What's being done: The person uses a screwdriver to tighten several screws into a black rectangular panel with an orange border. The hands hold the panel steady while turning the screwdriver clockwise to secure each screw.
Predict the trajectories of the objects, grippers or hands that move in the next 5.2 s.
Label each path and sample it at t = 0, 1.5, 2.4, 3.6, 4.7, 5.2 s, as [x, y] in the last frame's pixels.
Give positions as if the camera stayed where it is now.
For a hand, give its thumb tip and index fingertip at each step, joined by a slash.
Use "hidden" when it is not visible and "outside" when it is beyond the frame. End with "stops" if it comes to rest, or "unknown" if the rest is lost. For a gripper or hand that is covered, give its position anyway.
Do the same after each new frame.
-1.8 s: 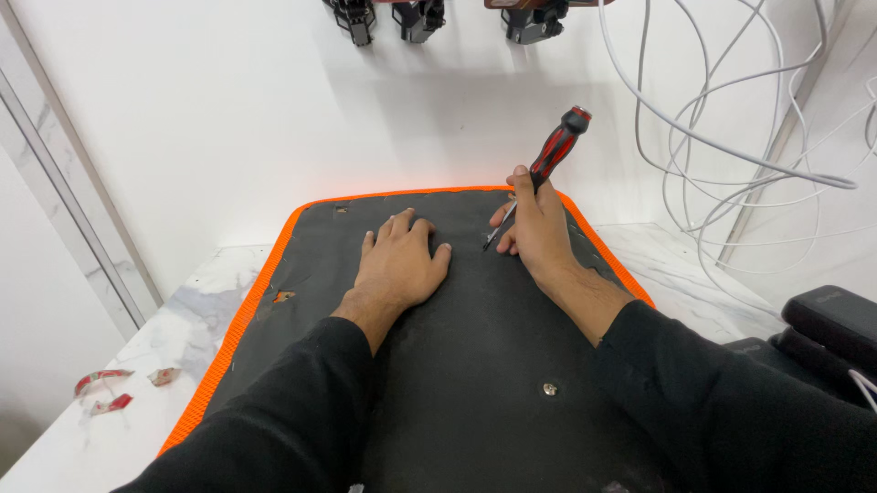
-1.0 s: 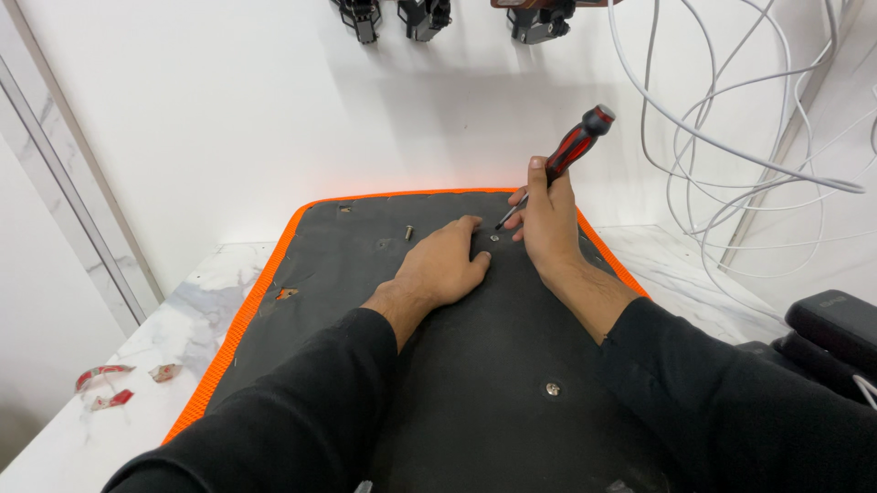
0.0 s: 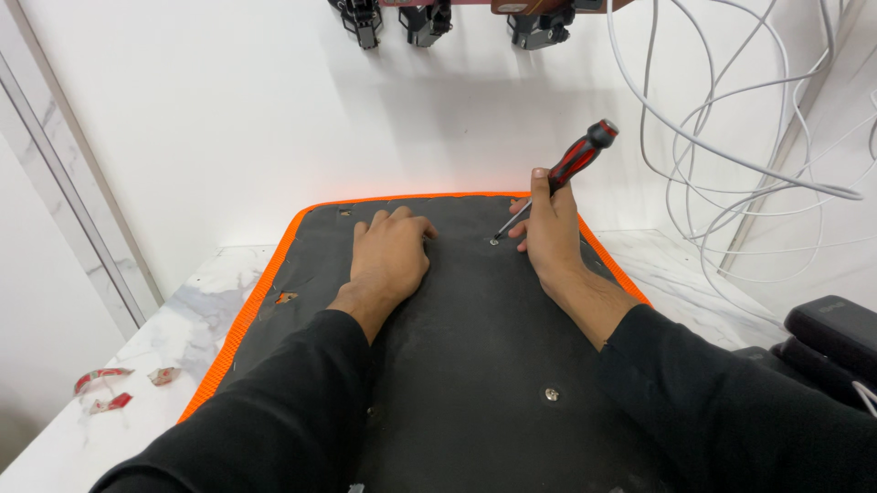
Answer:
red and black screwdriver: [556, 178] [543, 174] [518, 171] [515, 164] [517, 161] [507, 160]
left hand: [414, 252]/[429, 239] [491, 248]/[485, 217] [482, 243]/[492, 239] [469, 248]/[464, 226] [485, 253]/[483, 233] [486, 253]/[485, 237]
right hand: [540, 172]/[530, 183] [519, 175]/[523, 167] [486, 178]/[500, 184] [503, 165]/[529, 141] [504, 152]/[538, 88] [504, 154]/[526, 85]

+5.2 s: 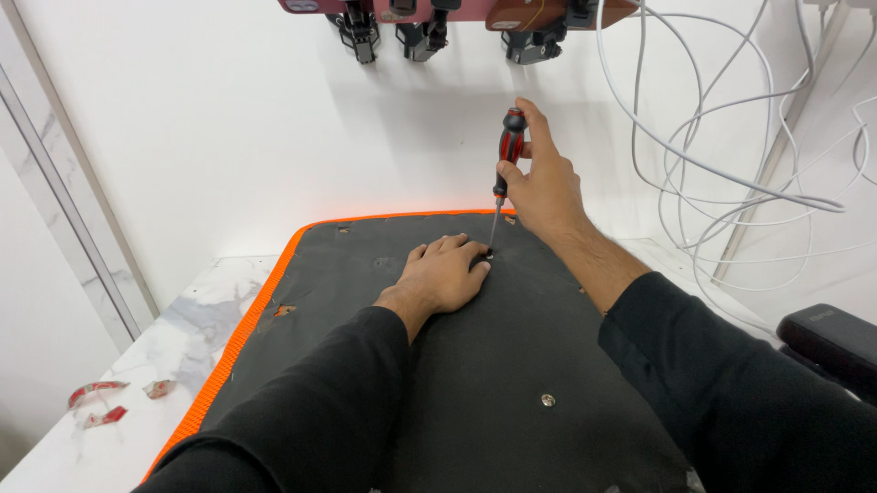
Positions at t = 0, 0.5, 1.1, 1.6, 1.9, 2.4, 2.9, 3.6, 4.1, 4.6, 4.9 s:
red and black screwdriver: [504, 174] [506, 176] [510, 178] [514, 180] [514, 180] [537, 183] [503, 226] [497, 234] stops
right hand: [501, 168]/[523, 102] [511, 148]/[520, 101] [508, 144]/[523, 102] [505, 151]/[532, 114] [508, 153]/[529, 112] [540, 157]/[575, 137] [521, 220]/[546, 209] [508, 248]/[521, 230] [506, 249]/[517, 223] [513, 245]/[499, 255] [514, 244]/[499, 253]

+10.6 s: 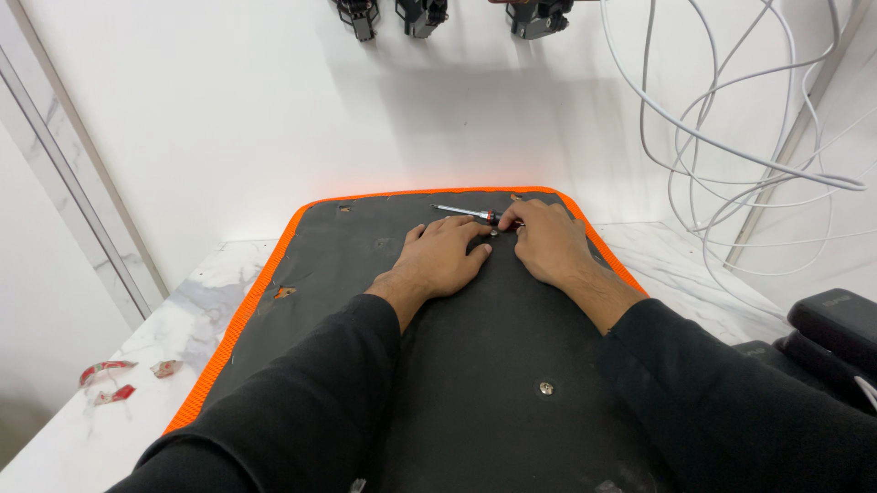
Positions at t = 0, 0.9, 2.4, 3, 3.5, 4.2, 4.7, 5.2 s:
red and black screwdriver: [497, 218] [497, 218] [501, 163] [525, 150] [519, 153] [526, 157] [526, 155] [517, 158]
left hand: [487, 250]/[486, 231] [486, 250]/[486, 230] [489, 250]/[479, 229] [485, 252]/[475, 199] [497, 242]/[497, 219] [498, 245]/[496, 216] [494, 238]/[494, 226] [494, 234]/[490, 232]
right hand: [519, 230]/[504, 230] [521, 227]/[503, 228] [491, 154]/[508, 128] [518, 139]/[539, 112] [510, 145]/[534, 116] [508, 151]/[536, 121] [521, 149]/[546, 112] [499, 153]/[523, 135]

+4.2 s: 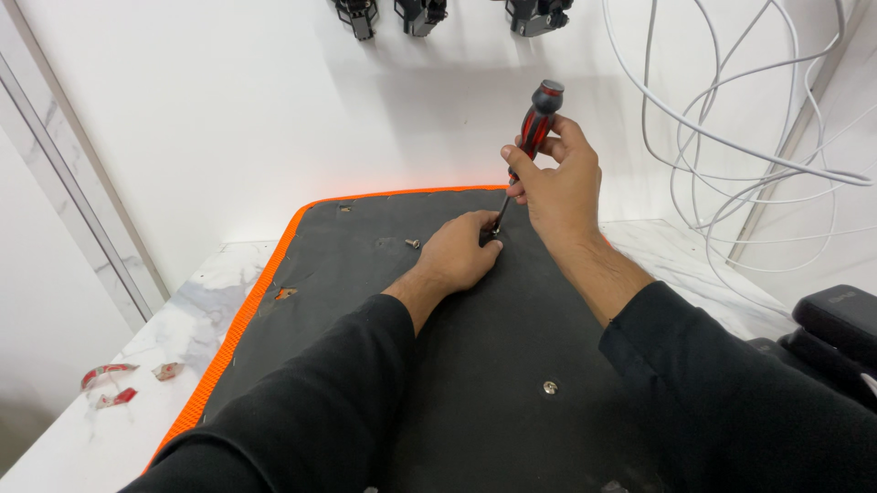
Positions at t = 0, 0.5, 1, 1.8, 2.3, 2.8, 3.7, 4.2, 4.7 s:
red and black screwdriver: [525, 156] [525, 154] [516, 158] [517, 158] [532, 163] [569, 171] [555, 197] [549, 197] [543, 198]
right hand: [506, 150]/[534, 120] [520, 148]/[545, 111] [497, 152]/[522, 135] [501, 150]/[524, 121] [512, 144]/[530, 134] [575, 143]/[577, 152] [559, 181]/[561, 198] [558, 185]/[562, 196] [549, 185]/[551, 201]

